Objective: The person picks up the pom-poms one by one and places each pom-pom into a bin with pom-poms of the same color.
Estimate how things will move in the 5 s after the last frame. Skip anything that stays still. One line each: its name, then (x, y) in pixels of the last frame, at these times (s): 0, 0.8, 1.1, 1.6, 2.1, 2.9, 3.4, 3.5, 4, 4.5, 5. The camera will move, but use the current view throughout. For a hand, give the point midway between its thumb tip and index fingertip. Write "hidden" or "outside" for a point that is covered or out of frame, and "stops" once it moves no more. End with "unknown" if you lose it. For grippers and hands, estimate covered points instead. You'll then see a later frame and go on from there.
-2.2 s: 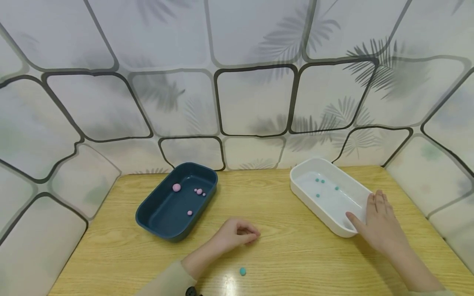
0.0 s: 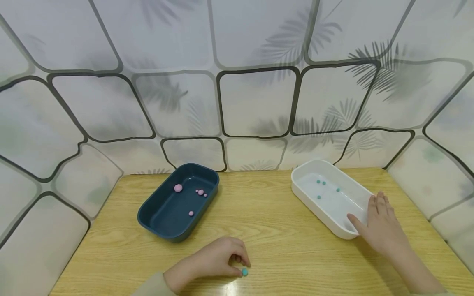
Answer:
teal pom-pom: (245, 272) (248, 269) (249, 262) (254, 249) (262, 237) (279, 221) (291, 212) (293, 210) (301, 200) (310, 185) (316, 183)
left hand: (247, 270) (249, 268) (251, 263) (255, 250) (263, 238) (280, 221) (291, 211) (294, 210) (302, 200) (311, 186) (316, 183)

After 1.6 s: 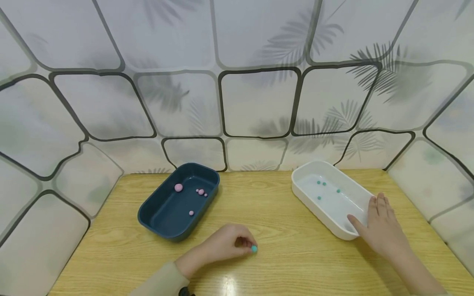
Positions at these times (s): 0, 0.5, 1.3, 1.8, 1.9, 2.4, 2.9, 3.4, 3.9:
teal pom-pom: (254, 249) (262, 238) (279, 221) (291, 212) (293, 210) (302, 200) (311, 186) (316, 183) (315, 181)
left hand: (255, 250) (263, 238) (280, 221) (291, 212) (294, 210) (302, 201) (311, 187) (316, 183) (313, 181)

